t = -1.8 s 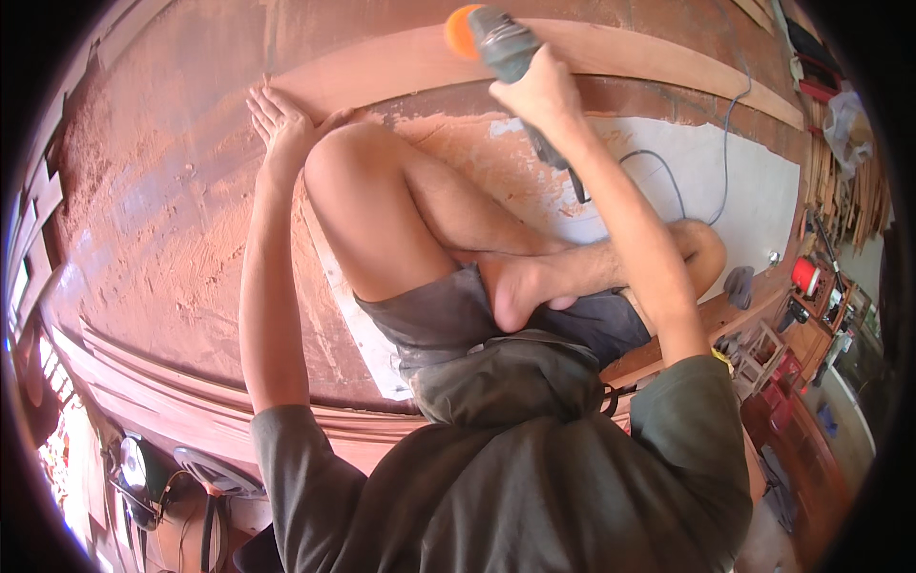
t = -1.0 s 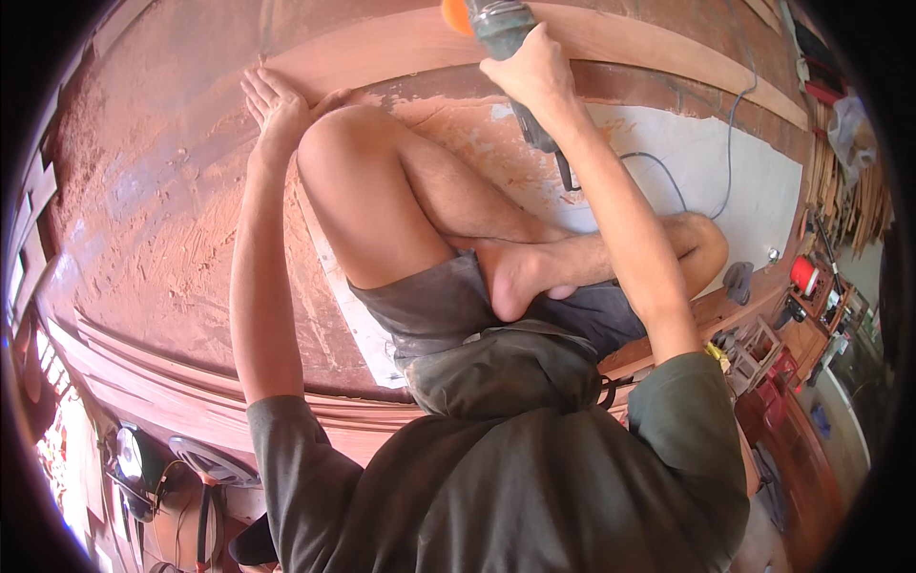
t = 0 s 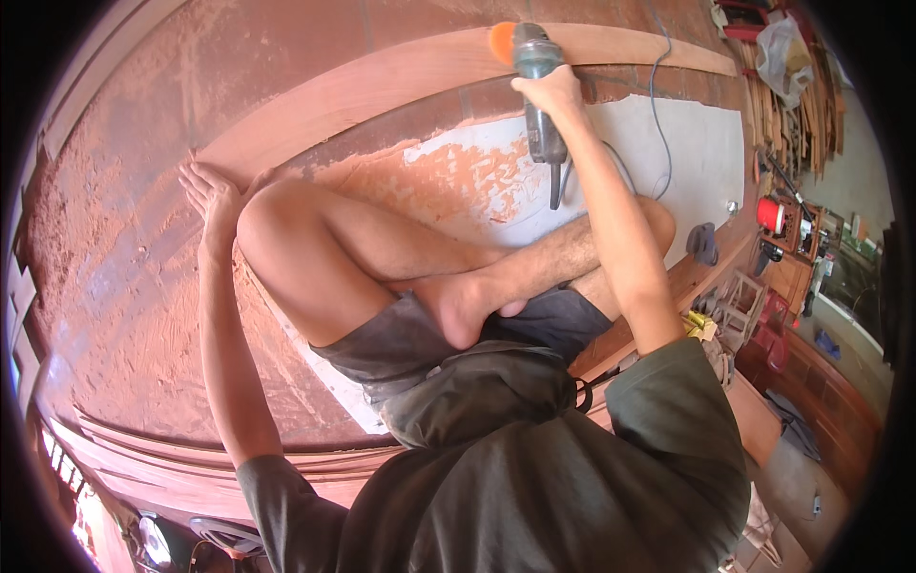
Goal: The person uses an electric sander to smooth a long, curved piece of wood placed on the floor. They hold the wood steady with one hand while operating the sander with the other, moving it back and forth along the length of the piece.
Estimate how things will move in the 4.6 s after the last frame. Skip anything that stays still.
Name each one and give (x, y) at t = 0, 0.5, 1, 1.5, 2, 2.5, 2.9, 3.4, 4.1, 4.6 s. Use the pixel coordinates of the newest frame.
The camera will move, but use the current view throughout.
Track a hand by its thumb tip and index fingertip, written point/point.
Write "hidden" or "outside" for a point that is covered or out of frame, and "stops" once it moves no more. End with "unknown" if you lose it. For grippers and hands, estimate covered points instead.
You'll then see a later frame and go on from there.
electric sander with orange disc: (538, 77) (411, 74) (544, 62) (502, 59) (441, 71) (470, 70) (377, 84) (426, 72) (405, 77) (368, 93)
long curved wooden plank: (465, 57) (471, 51) (489, 50) (467, 53) (490, 50) stops
left hand: (272, 173)/(192, 165) (263, 170)/(191, 167) (249, 177)/(188, 165) (238, 170)/(220, 159) (275, 141)/(281, 128) (268, 174)/(253, 145) (278, 197)/(268, 162) (269, 246)/(228, 225) (175, 222)/(176, 210) (339, 139)/(369, 132)
right hand: (514, 84)/(544, 77) (404, 97)/(431, 63) (522, 72)/(545, 62) (483, 77)/(506, 62) (422, 90)/(461, 57) (444, 89)/(483, 62) (364, 111)/(397, 70) (405, 96)/(438, 58) (383, 106)/(417, 66) (353, 116)/(385, 72)

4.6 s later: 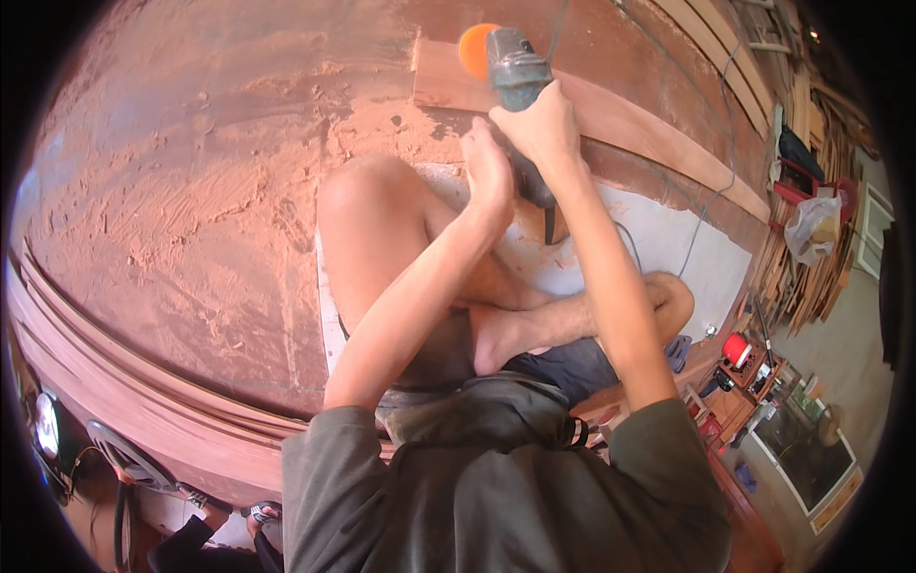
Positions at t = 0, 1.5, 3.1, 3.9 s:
electric sander with orange disc: (524, 97) (534, 106) (518, 128) (520, 129)
left hand: (471, 119)/(498, 129) (393, 289)/(397, 240) (480, 140)/(510, 154) (500, 143)/(525, 157)
right hand: (503, 108)/(545, 89) (510, 120)/(549, 99) (502, 139)/(536, 116) (503, 143)/(540, 124)

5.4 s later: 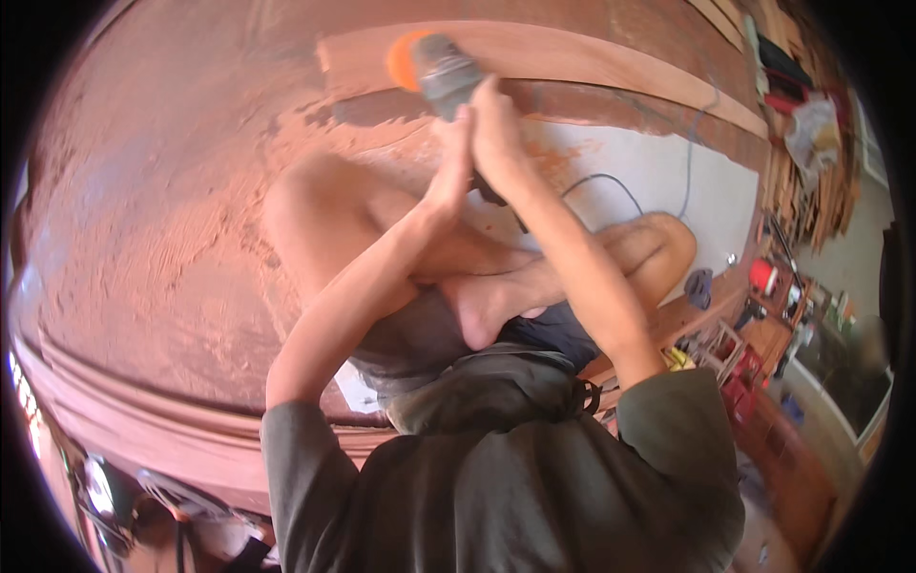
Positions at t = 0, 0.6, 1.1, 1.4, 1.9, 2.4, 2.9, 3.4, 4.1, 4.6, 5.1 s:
electric sander with orange disc: (461, 103) (508, 88) (482, 69) (522, 79) (450, 90) (524, 97) (530, 102) (484, 105) (393, 60) (406, 50) (401, 47)
left hand: (458, 111)/(483, 125) (479, 115)/(497, 136) (457, 100)/(494, 118) (459, 106)/(484, 124) (451, 105)/(486, 116) (487, 118)/(501, 139) (485, 114)/(504, 136) (480, 110)/(489, 125) (388, 83)/(415, 82) (400, 72)/(427, 74) (393, 69)/(418, 69)
right hand: (439, 123)/(491, 82) (479, 101)/(528, 84) (459, 90)/(501, 66) (494, 93)/(540, 76) (453, 108)/(483, 88) (495, 110)/(544, 97) (505, 116)/(549, 100) (459, 123)/(503, 103) (380, 90)/(415, 51) (393, 79)/(432, 43) (380, 78)/(417, 43)

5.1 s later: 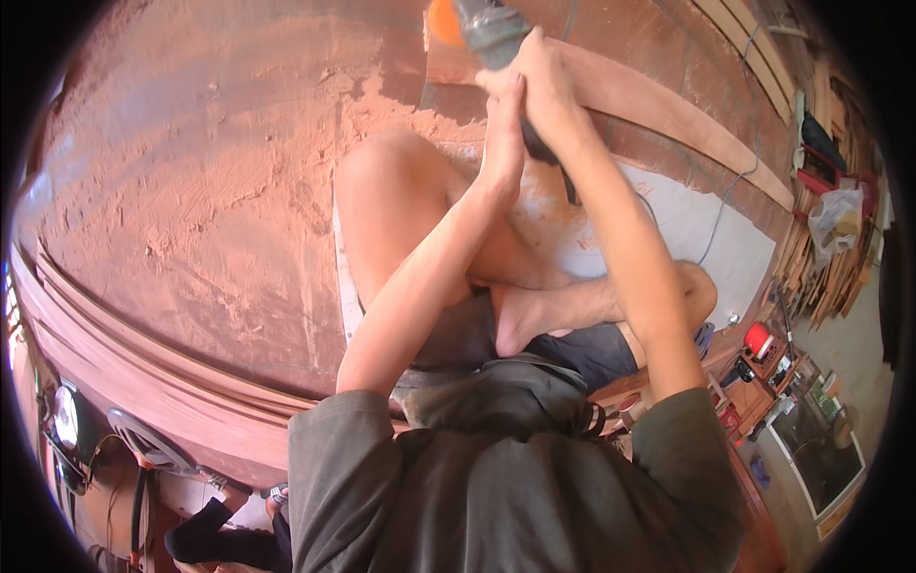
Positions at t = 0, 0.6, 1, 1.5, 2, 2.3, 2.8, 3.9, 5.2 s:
electric sander with orange disc: (507, 54) (517, 95) (528, 90) (586, 83) (492, 48) (482, 50) (585, 82) (668, 157) (675, 131)
left hand: (505, 75)/(513, 80) (547, 111)/(539, 113) (562, 115)/(545, 109) (590, 135)/(562, 130) (502, 95)/(511, 96) (487, 89)/(503, 91) (548, 122)/(543, 129) (501, 104)/(497, 97) (541, 73)/(540, 29)
right hand: (477, 77)/(518, 55) (502, 112)/(540, 88) (512, 110)/(550, 87) (559, 90)/(598, 79) (472, 71)/(517, 40) (478, 81)/(509, 53) (571, 99)/(601, 91) (652, 160)/(677, 163) (666, 138)/(685, 140)

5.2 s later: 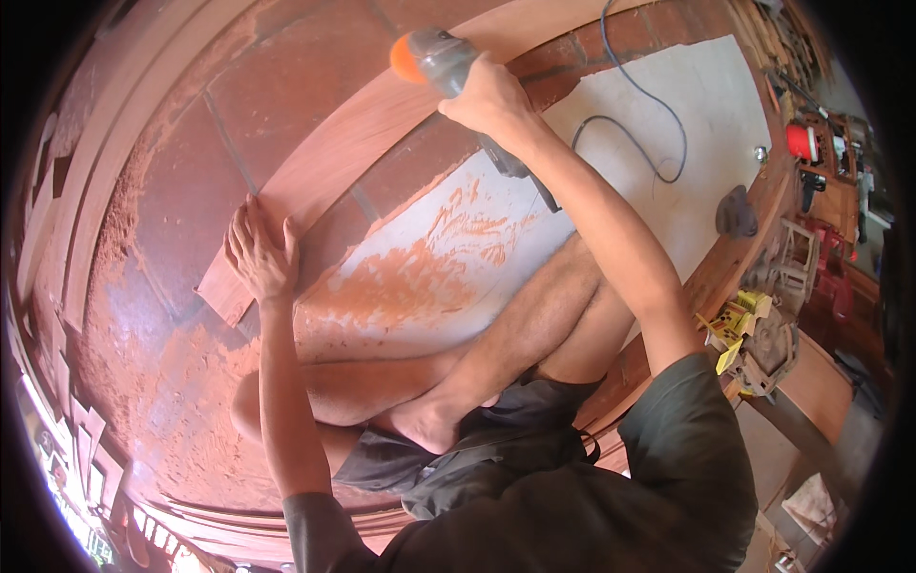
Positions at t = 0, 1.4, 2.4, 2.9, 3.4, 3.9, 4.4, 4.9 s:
electric sander with orange disc: (461, 80) (446, 110) (288, 218) (394, 110) (324, 185) (341, 214) (435, 116) (408, 148)
long curved wooden plank: (386, 109) (374, 115) (290, 220) (307, 199) (293, 215) (293, 216) (305, 193) (330, 157)
left hand: (288, 218)/(247, 196) (258, 288)/(213, 257) (227, 410)/(185, 388) (228, 408)/(186, 385) (230, 408)/(187, 386) (228, 405)/(186, 382) stops
right hand: (455, 102)/(487, 70) (441, 141)/(463, 105) (308, 244)/(313, 192) (373, 138)/(407, 89) (342, 217)/(348, 163) (347, 243)/(359, 187) (418, 147)/(450, 97) (418, 180)/(438, 128)

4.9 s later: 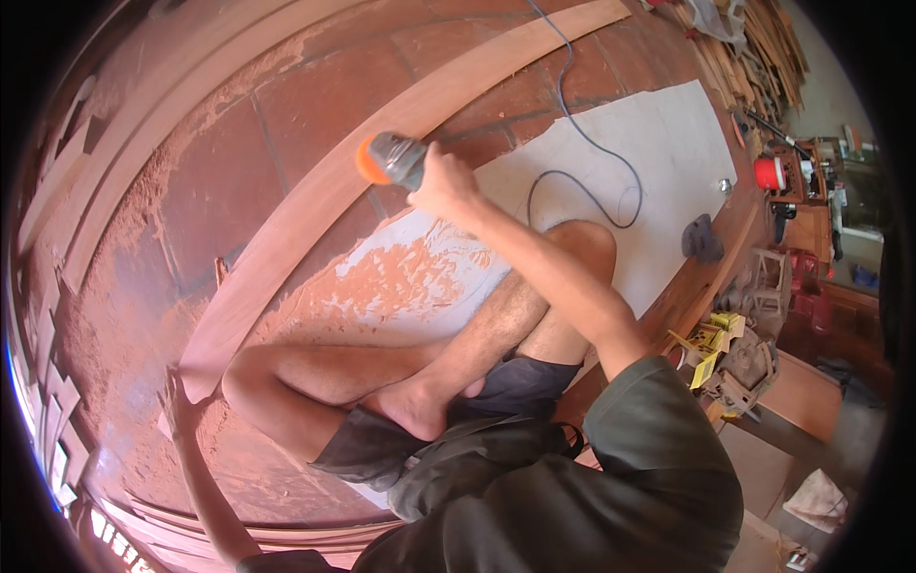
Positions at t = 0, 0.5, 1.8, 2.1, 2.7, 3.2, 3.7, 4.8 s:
electric sander with orange disc: (412, 168) (516, 126) (444, 135) (416, 158) (384, 177) (281, 253) (413, 138) (382, 188)
long curved wooden plank: (341, 178) (344, 172) (298, 217) (283, 235) (278, 241) (281, 240) (288, 232) (307, 212)
left hand: (210, 394)/(174, 362) (294, 253)/(257, 219) (271, 300)/(219, 265) (279, 292)/(226, 256) (234, 339)/(184, 312) (238, 342)/(187, 317) stops
right hand: (417, 194)/(437, 154) (495, 134)/(520, 120) (428, 155)/(447, 119) (399, 183)/(424, 141) (366, 203)/(398, 162) (286, 279)/(296, 238) (397, 161)/(423, 126) (384, 215)/(403, 160)

